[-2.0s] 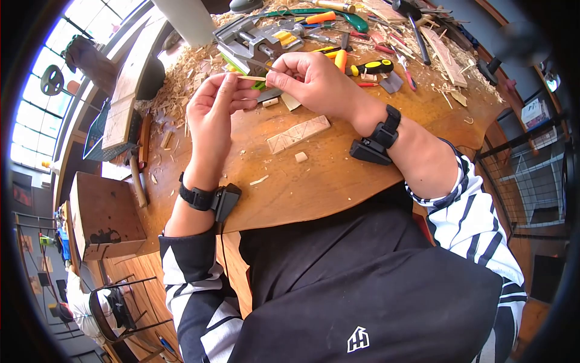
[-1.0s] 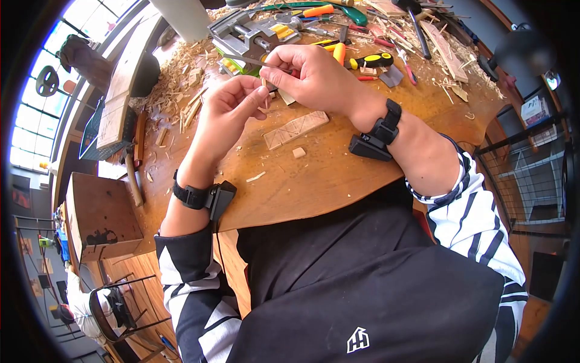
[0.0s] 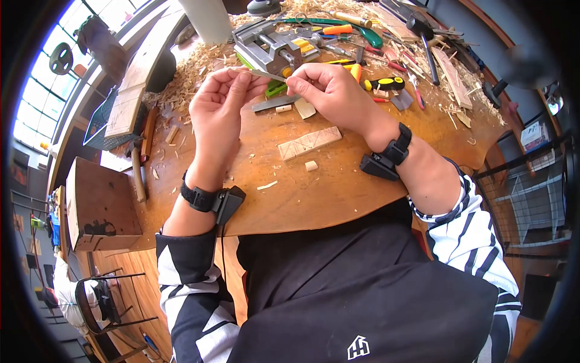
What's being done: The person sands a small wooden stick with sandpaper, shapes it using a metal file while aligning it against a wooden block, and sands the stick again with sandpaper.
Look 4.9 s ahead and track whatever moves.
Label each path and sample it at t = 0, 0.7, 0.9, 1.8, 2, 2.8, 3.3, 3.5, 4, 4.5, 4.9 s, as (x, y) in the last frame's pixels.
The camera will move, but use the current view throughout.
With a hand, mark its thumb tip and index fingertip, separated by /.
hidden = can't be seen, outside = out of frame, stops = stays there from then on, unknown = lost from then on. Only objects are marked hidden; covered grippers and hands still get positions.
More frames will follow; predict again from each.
small thin wooden stick: (249, 74) (245, 71) (243, 71) (250, 72) (249, 73) (244, 73) stops

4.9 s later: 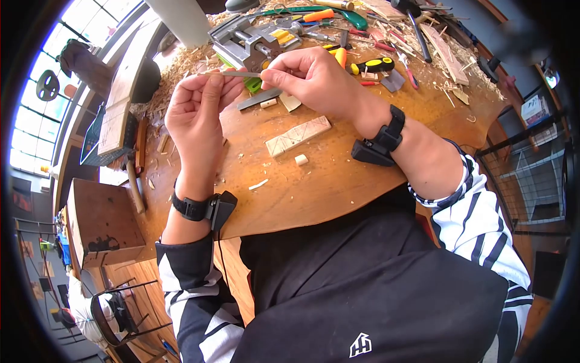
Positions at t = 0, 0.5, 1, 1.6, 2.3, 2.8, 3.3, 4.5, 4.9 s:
small thin wooden stick: (213, 73) (212, 74) (208, 75) (218, 74) (241, 77) (253, 78) (259, 80) (252, 69) (250, 70)
slim metal file with red handle: (245, 74) (246, 74) (244, 75) (244, 76) (260, 63) (266, 59) (265, 50) (273, 33) (272, 37)
left hand: (214, 79)/(215, 77) (213, 80)/(215, 76) (213, 80)/(213, 77) (215, 80)/(215, 78) (233, 82)/(237, 77) (238, 83)/(239, 79) (249, 88)/(252, 83) (239, 82)/(245, 74) (234, 81)/(244, 76)
right hand: (265, 79)/(266, 88) (264, 79)/(266, 88) (263, 79)/(266, 90) (263, 81)/(266, 91) (261, 86)/(260, 79) (266, 79)/(267, 75) (266, 77)/(265, 73) (272, 52)/(275, 59) (273, 56)/(272, 61)

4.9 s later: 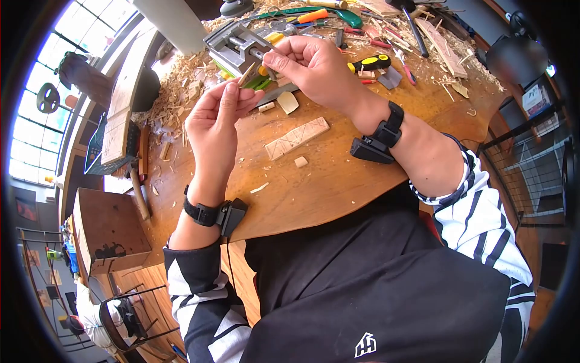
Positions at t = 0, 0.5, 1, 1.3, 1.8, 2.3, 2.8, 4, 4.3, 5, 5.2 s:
small thin wooden stick: (246, 75) (237, 70) (244, 75) (243, 75) (244, 73) (249, 71) hidden hidden hidden (255, 82) (256, 83)
slim metal file with red handle: (265, 42) (278, 31) (294, 41) hidden hidden hidden hidden hidden hidden hidden hidden
small tan piece of sandpaper: (287, 103) (287, 103) (287, 103) (283, 106) (267, 94) (260, 78) (255, 89) (250, 78) (251, 80) (250, 82) (250, 86)
left hand: (230, 87)/(240, 82) (226, 86)/(234, 75) (230, 88)/(240, 79) (233, 88)/(242, 80) (232, 87)/(241, 77) (236, 88)/(245, 77) (251, 95)/(259, 86) (246, 92)/(251, 87) (249, 94)/(251, 90) (258, 96)/(259, 94) (258, 95)/(261, 96)
right hand: (267, 60)/(266, 65) (286, 35)/(287, 57) (297, 55)/(302, 44) (278, 94)/(293, 87) (267, 85)/(273, 80) (268, 65)/(269, 55) (259, 81)/(258, 68) (258, 76)/(258, 70) (258, 76)/(258, 70) (257, 89)/(257, 83) (255, 83)/(256, 82)

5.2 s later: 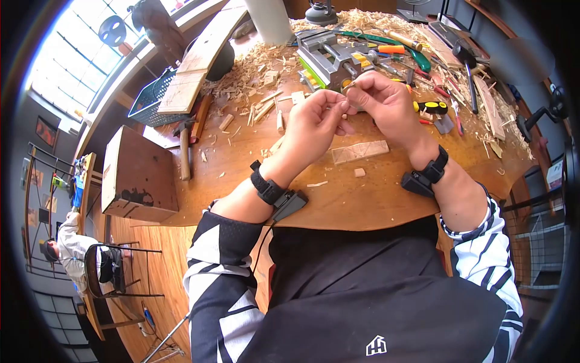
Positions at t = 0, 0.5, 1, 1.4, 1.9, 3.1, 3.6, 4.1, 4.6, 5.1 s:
small thin wooden stick: (346, 93) (347, 97) (349, 99) hidden hidden (348, 97) (345, 94) (347, 85) (344, 96) (332, 101)
small tan piece of sandpaper: (351, 94) (351, 89) (352, 91) (351, 98) (349, 97) (355, 87) (353, 89) (347, 95) (353, 104) (348, 112)
left hand: (346, 103)/(346, 105) (346, 104)/(350, 108) (345, 104)/(348, 108) (344, 105)/(348, 109) (336, 95)/(337, 89) (348, 107)/(349, 110) (341, 103)/(341, 110) (342, 106)/(340, 113) (339, 96)/(338, 93) (322, 87)/(324, 88)
right hand: (351, 93)/(350, 93) (352, 93)/(352, 95) (352, 93)/(352, 94) (350, 96)/(348, 97) (346, 107)/(349, 107) (353, 89)/(354, 93) (353, 90)/(352, 95) (346, 100)/(345, 100) (343, 110)/(351, 111) (342, 122)/(348, 118)

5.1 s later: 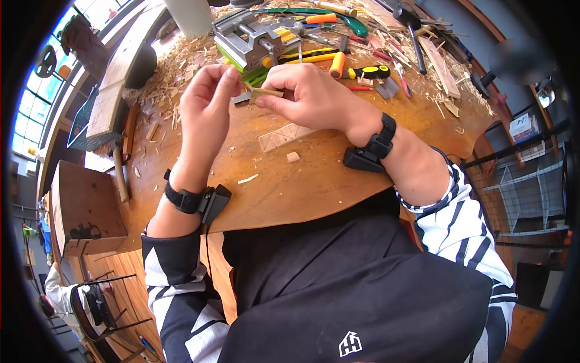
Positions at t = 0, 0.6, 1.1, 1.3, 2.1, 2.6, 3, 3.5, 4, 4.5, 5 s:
small thin wooden stick: (246, 85) (238, 78) (249, 81) (250, 78) (252, 65) (255, 71) (259, 69) (260, 74) (259, 76) (259, 72) (259, 78)
small tan piece of sandpaper: (266, 93) (269, 94) (264, 79) (262, 86) (266, 65) (266, 67) (271, 65) (270, 64) (270, 62) (270, 63) (269, 68)
left hand: (232, 72)/(237, 72) (225, 68)/(230, 69) (237, 72)/(240, 73) (244, 76)/(246, 76) (236, 73)/(238, 72) (245, 81)/(250, 76) (250, 81)/(254, 75) (252, 83)/(257, 78) (253, 82)/(258, 78) (251, 81)/(258, 75) (252, 84)/(259, 80)
right hand: (260, 106)/(268, 100) (263, 104)/(271, 99) (265, 72)/(278, 81) (262, 82)/(271, 87) (266, 69)/(271, 70) (263, 77)/(268, 73) stops

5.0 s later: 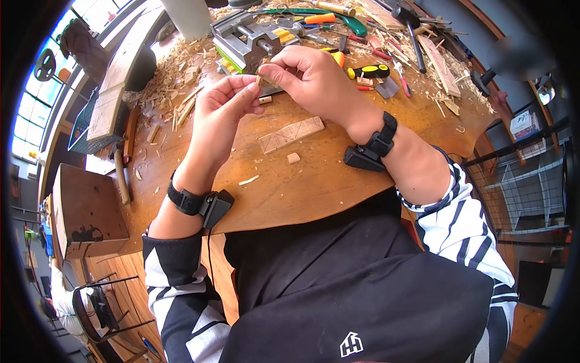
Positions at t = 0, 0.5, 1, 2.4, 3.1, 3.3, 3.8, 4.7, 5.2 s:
small thin wooden stick: (258, 79) (259, 79) (256, 68) (258, 80) (270, 53) (266, 60) (253, 74) (238, 71) hidden
small tan piece of sandpaper: (267, 69) (269, 68) (274, 74) (291, 107) stops
left hand: (251, 85)/(258, 82) (252, 86)/(259, 83) (247, 81)/(256, 77) (250, 86)/(252, 80) (231, 79)/(227, 92) (241, 77)/(232, 90) (239, 83)/(219, 109) (225, 70)/(230, 70) (212, 69)/(219, 69)
right hand: (263, 75)/(270, 76) (264, 74)/(271, 76) (269, 67)/(277, 73) (270, 77)/(273, 74) (287, 49)/(290, 63) (287, 48)/(289, 65) (275, 61)/(277, 60) (251, 71)/(251, 68) (276, 38)/(284, 50)

